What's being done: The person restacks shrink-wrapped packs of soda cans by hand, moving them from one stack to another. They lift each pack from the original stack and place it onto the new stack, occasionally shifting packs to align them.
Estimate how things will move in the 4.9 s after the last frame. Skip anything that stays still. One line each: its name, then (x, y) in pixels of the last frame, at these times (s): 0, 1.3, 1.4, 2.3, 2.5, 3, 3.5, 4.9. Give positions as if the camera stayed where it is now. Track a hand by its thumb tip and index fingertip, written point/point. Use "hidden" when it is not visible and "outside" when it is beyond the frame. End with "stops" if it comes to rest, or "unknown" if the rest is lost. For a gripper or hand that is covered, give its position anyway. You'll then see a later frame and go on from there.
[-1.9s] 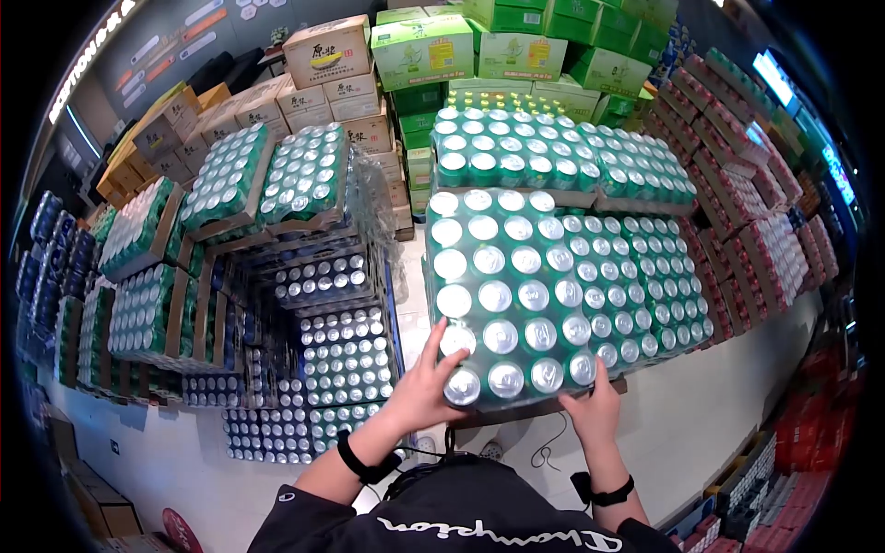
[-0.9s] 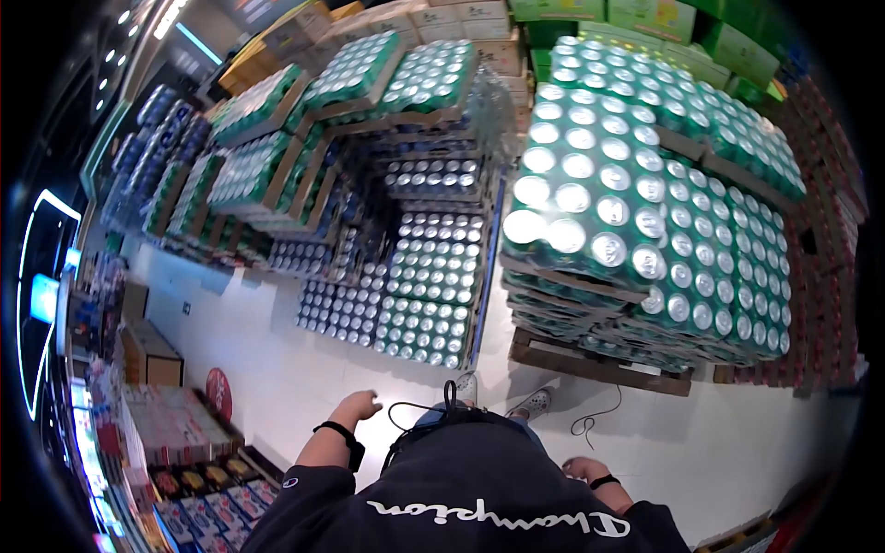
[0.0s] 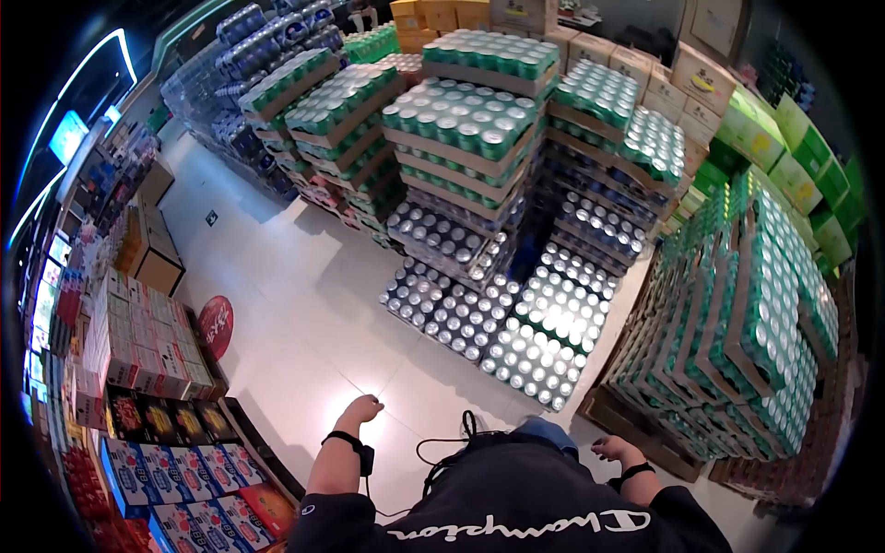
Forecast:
shrink-wrapped pack of green cans: (460, 120) (449, 110) (449, 110) (411, 71) (411, 71) (456, 119) (448, 171) (736, 534)
left hand: (383, 404)/(377, 400) (400, 99)/(395, 93) (402, 100)/(397, 96) outside (406, 26)/(403, 26) (409, 97)/(406, 103) (394, 122)/(391, 134) (794, 468)/(783, 464)
right hand: (595, 446)/(595, 445) (514, 121)/(522, 130) (514, 121)/(523, 130) outside outside (523, 118)/(527, 133) (526, 184)/(518, 197) outside

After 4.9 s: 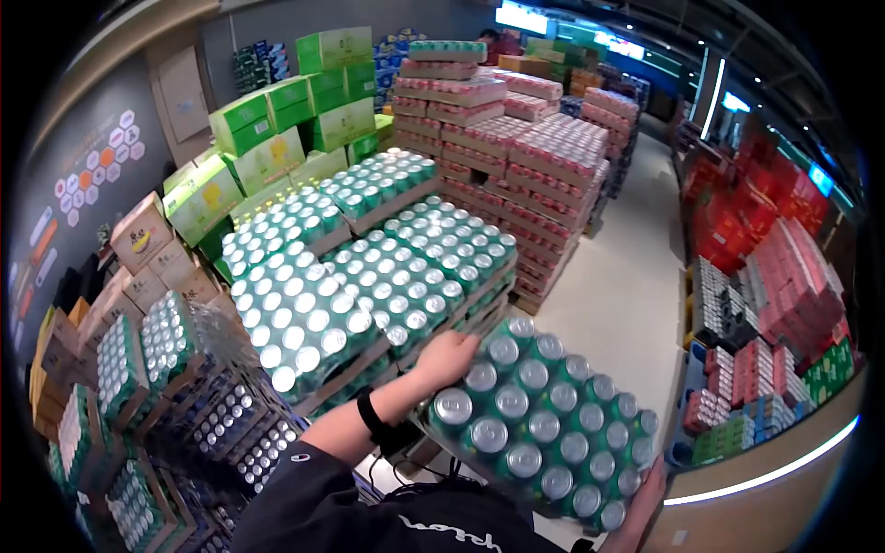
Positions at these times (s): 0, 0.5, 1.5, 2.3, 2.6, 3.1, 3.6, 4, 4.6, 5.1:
shrink-wrapped pack of green cans: (545, 422) (460, 265) (396, 272) (375, 267) stops
left hand: (474, 337)/(464, 352) (382, 216)/(377, 224) (415, 327)/(397, 304) (410, 362)/(399, 356) (404, 495)/(398, 498) outside unknown
right hand: (663, 457)/(648, 478) (546, 271)/(544, 283) (474, 291)/(466, 261) (470, 314)/(471, 295) (454, 396)/(451, 391) (445, 487)/(448, 474) outside unknown

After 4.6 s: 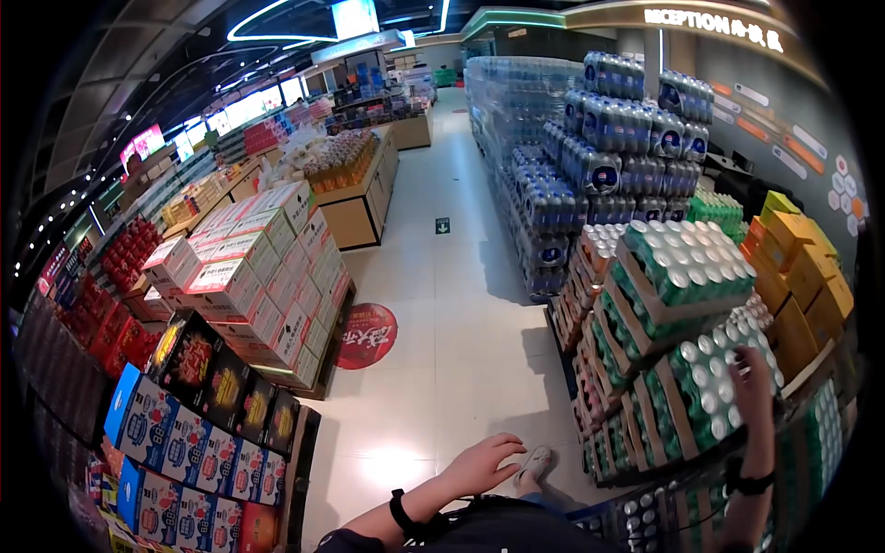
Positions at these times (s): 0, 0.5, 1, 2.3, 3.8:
shrink-wrapped pack of green cans: (683, 268) (681, 278) (685, 276) (535, 469) hidden
left hand: (519, 465)/(522, 453) (614, 295)/(613, 284) (630, 252)/(631, 263) (615, 361)/(603, 367) unknown
right hand: (736, 368)/(739, 352) (738, 243)/(741, 248) (737, 248)/(734, 257) (444, 548)/(436, 532) unknown

